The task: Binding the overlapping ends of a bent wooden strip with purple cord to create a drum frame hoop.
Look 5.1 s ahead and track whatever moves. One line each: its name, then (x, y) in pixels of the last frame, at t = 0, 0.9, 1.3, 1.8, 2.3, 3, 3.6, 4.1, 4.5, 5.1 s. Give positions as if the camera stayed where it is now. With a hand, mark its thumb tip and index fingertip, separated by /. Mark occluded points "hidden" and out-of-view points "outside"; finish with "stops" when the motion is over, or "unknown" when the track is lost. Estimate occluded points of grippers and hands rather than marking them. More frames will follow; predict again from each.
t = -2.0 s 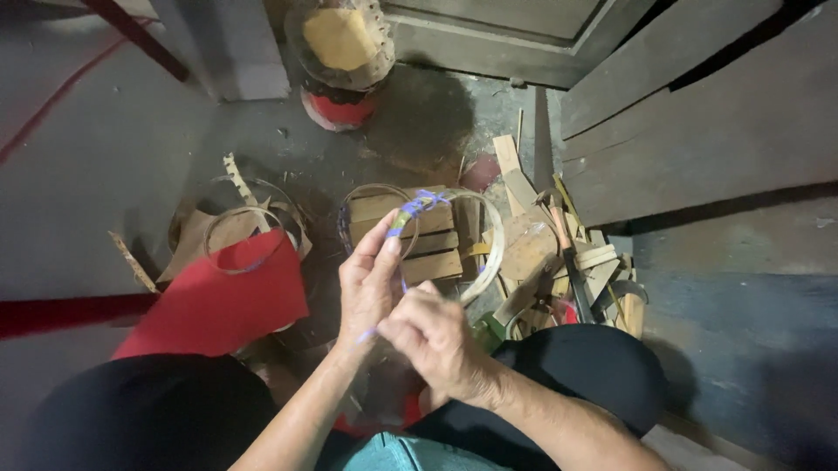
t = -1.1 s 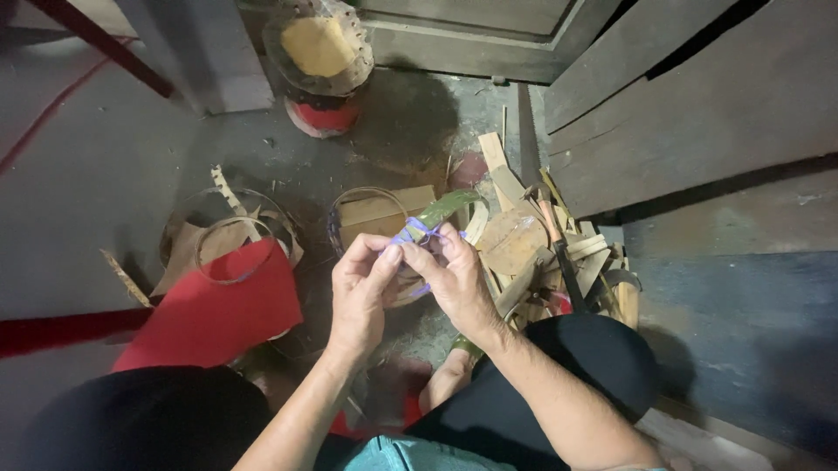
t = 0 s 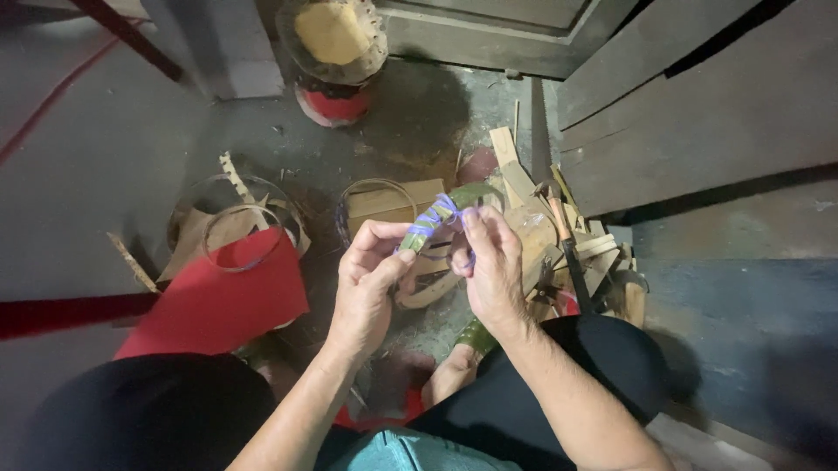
green bamboo hoop with purple ties: (449, 243) (426, 236) (420, 234) (423, 227) (448, 250) (438, 278) (424, 282) (446, 310) (418, 242) (430, 230)
purple cord: (433, 218) (421, 232) (413, 226) (371, 217) (389, 229) (389, 237) (386, 240) (391, 270) (370, 267) (377, 269)
left hand: (411, 255)/(410, 230) (414, 253)/(402, 245) (403, 248)/(393, 243) (349, 215)/(350, 214) (388, 222)/(387, 208) (394, 237)/(397, 217) (389, 242)/(396, 229) (400, 252)/(410, 252) (359, 212)/(372, 219) (354, 219)/(368, 216)
right hand: (467, 213)/(456, 228) (427, 242)/(425, 244) (416, 245)/(412, 247) (388, 274)/(403, 283) (390, 287)/(425, 311) (477, 221)/(451, 209) (445, 222)/(424, 212) (447, 236)/(427, 237) (384, 316)/(389, 271) (392, 311)/(413, 313)

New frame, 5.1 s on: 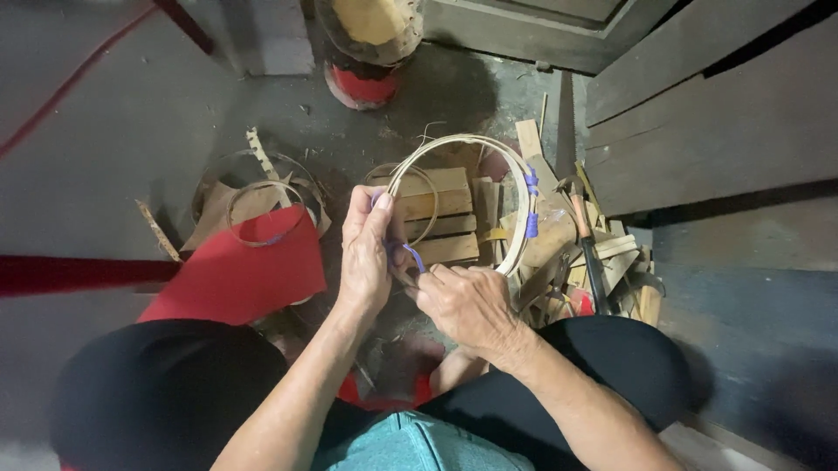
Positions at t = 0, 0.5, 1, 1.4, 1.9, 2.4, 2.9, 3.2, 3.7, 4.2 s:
green bamboo hoop with purple ties: (458, 216) (452, 214) (456, 220) (432, 202) (479, 303) (451, 439) (439, 363) (453, 354) (432, 329) (423, 318)
purple cord: (403, 251) (403, 239) (409, 238) (376, 236) (400, 317) outside (373, 429) (379, 399) (359, 383) (358, 353)
left hand: (385, 199)/(398, 198) (394, 194)/(405, 193) (402, 207)/(411, 205) (363, 190)/(371, 189) (412, 255)/(419, 267) (373, 412)/(383, 416) (369, 334)/(386, 332) (382, 330)/(397, 348) (354, 298)/(376, 303) (361, 287)/(388, 294)
right hand: (414, 294)/(435, 298) (417, 277)/(437, 291) (420, 274)/(442, 289) (450, 233)/(465, 202) (595, 201)/(496, 185) (526, 384)/(442, 366) (583, 307)/(500, 292) (556, 292)/(508, 321) (552, 302)/(490, 284) (539, 339)/(499, 300)

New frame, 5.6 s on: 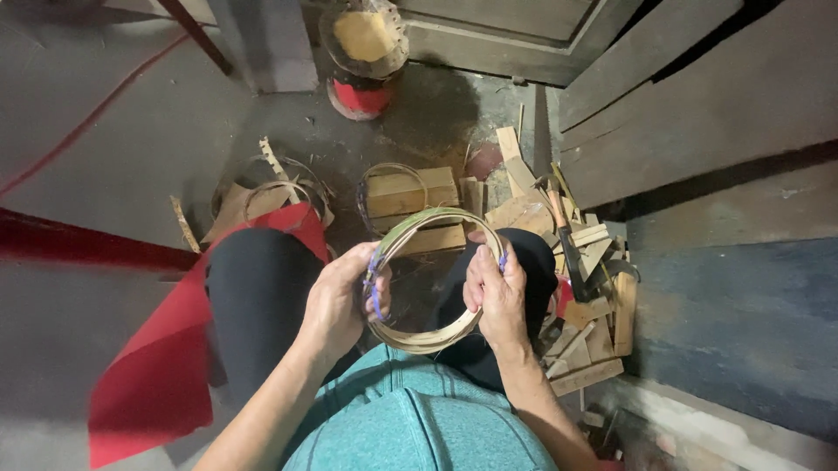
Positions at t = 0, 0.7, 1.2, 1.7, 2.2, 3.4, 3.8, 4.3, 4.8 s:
green bamboo hoop with purple ties: (433, 280) (439, 320) (430, 350) (410, 263) (427, 320) (336, 146) (353, 148) (386, 156) (397, 162)
pale bamboo hoop with purple wrapping: (393, 199) (393, 199) (393, 199) (393, 199) (393, 199) (393, 199) (425, 182) (417, 141) (403, 154)
purple cord: (373, 285) (394, 331) (380, 359) (348, 283) (367, 321) (288, 197) (306, 201) (341, 196) (349, 199)
left hand: (366, 248)/(395, 250) (392, 294)/(406, 301) (389, 323)/(405, 352) (346, 236)/(364, 249) (374, 282)/(389, 295) (261, 141)/(290, 156) (275, 147)/(297, 169) (319, 148)/(338, 162) (331, 152)/(350, 165)
right hand: (481, 247)/(471, 235) (439, 256)/(446, 279) (421, 294)/(437, 313) (464, 233)/(462, 138) (428, 215)/(368, 237) (399, 250)/(400, 236) (421, 228)/(420, 231) (448, 217)/(435, 212) (436, 219)/(424, 220)

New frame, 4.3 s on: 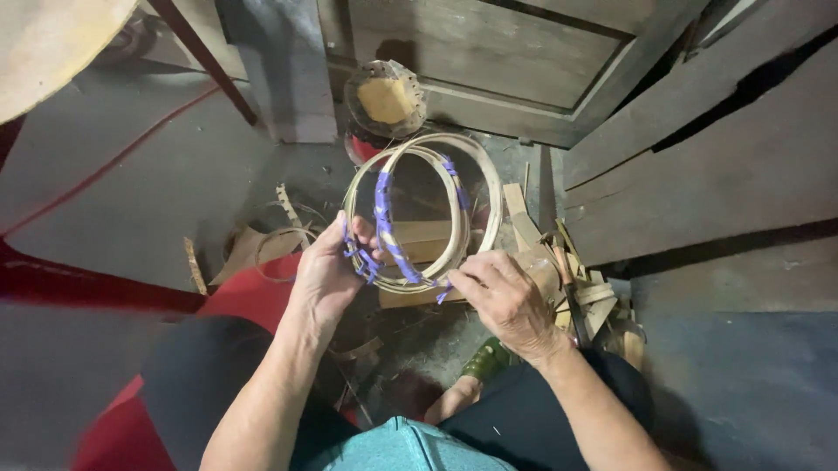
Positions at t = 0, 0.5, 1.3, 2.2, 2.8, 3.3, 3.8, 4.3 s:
green bamboo hoop with purple ties: (405, 218) (415, 225) (394, 204) (394, 203) (416, 205) (393, 195) (389, 184) (414, 199)
pale bamboo hoop with purple wrapping: (439, 212) (425, 220) (515, 182) (437, 253) stops
purple cord: (359, 255) (366, 258) (362, 252) (380, 253) (412, 247) (390, 248) (390, 240) (412, 241)
left hand: (341, 209)/(359, 222) (353, 212)/(370, 225) (333, 206)/(353, 221) (345, 212)/(366, 219) (359, 213)/(379, 224) (348, 213)/(373, 214) (350, 211)/(376, 212) (357, 210)/(382, 213)
right hand: (462, 280)/(450, 275) (450, 280)/(438, 281) (471, 238)/(478, 244) (438, 220)/(434, 220) (448, 229)/(440, 236) (424, 242)/(432, 240) (407, 252)/(410, 252) (464, 241)/(443, 236)

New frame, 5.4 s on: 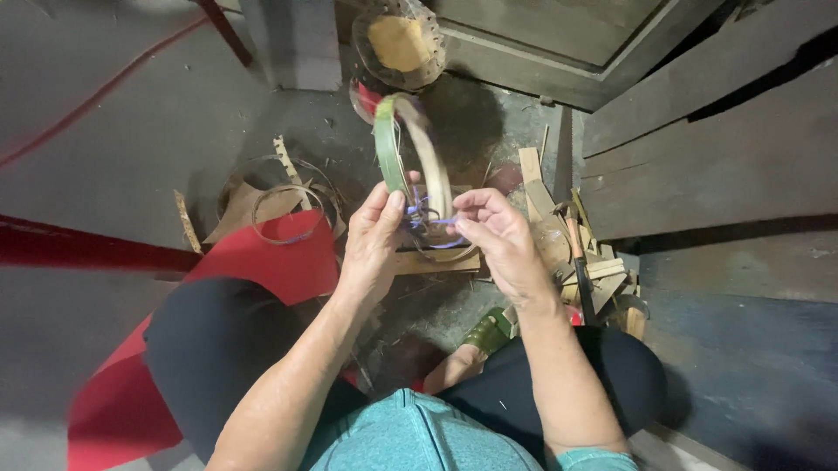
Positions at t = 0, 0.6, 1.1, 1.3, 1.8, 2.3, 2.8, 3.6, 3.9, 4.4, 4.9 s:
green bamboo hoop with purple ties: (412, 170) (448, 211) (447, 227) (459, 257) (470, 269) (460, 251) (456, 273) (470, 257) (467, 259) (463, 249) (463, 252)
purple cord: (432, 222) (472, 228) (441, 235) (455, 241) (464, 230) (471, 181) (477, 226) (542, 209) (481, 201) (471, 220) (468, 218)
left hand: (402, 194)/(416, 172) (414, 194)/(442, 203) (410, 203)/(425, 195) (434, 223)/(442, 230) (435, 233)/(460, 224) (420, 210)/(427, 202) (448, 239)/(455, 235) (453, 232)/(461, 216) (466, 251)/(472, 225) (448, 231)/(453, 212) (439, 217)/(442, 200)
right hand: (457, 221)/(457, 198) (505, 221)/(503, 205) (466, 232)/(460, 226) (490, 219)/(500, 177) (490, 225)/(489, 208) (503, 203)/(501, 199) (472, 223)/(470, 227) (567, 204)/(555, 203) (507, 215)/(494, 187) (494, 226)/(496, 225) (500, 222)/(501, 227)

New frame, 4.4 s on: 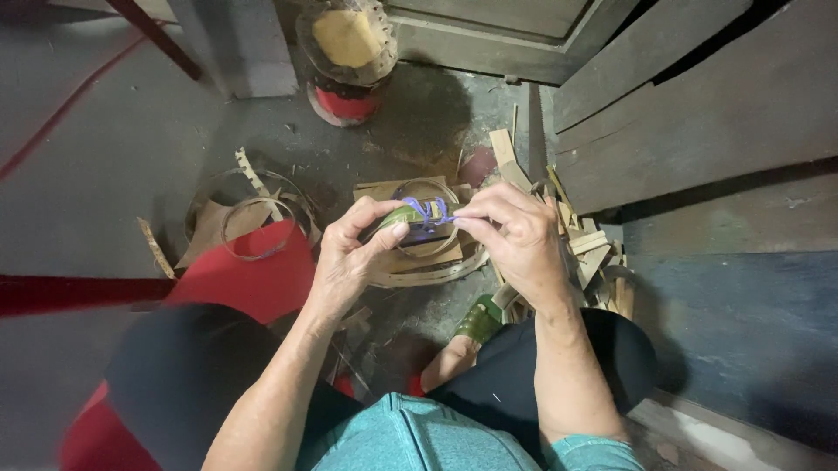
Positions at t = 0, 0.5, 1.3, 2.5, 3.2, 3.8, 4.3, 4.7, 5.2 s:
green bamboo hoop with purple ties: (426, 246) (425, 249) (422, 249) (420, 329) (425, 263) (425, 260) (427, 278) stops
purple cord: (429, 215) (426, 213) (433, 217) (449, 273) (434, 230) (437, 233) (440, 238) (442, 239) (445, 228)
left hand: (407, 229)/(412, 208) (395, 216)/(398, 197) (404, 222)/(408, 209) (429, 255)/(443, 251) (427, 242)/(421, 226) (428, 251)/(424, 233) (423, 246)/(419, 232) (429, 247)/(424, 234) (424, 246)/(417, 234)
right hand: (454, 218)/(455, 217) (459, 213)/(460, 219) (452, 219)/(451, 215) (452, 260)/(454, 263) (447, 236)/(446, 234) (447, 238)/(450, 241) (455, 234)/(455, 238) (447, 245)/(453, 241) (458, 240)/(457, 243)

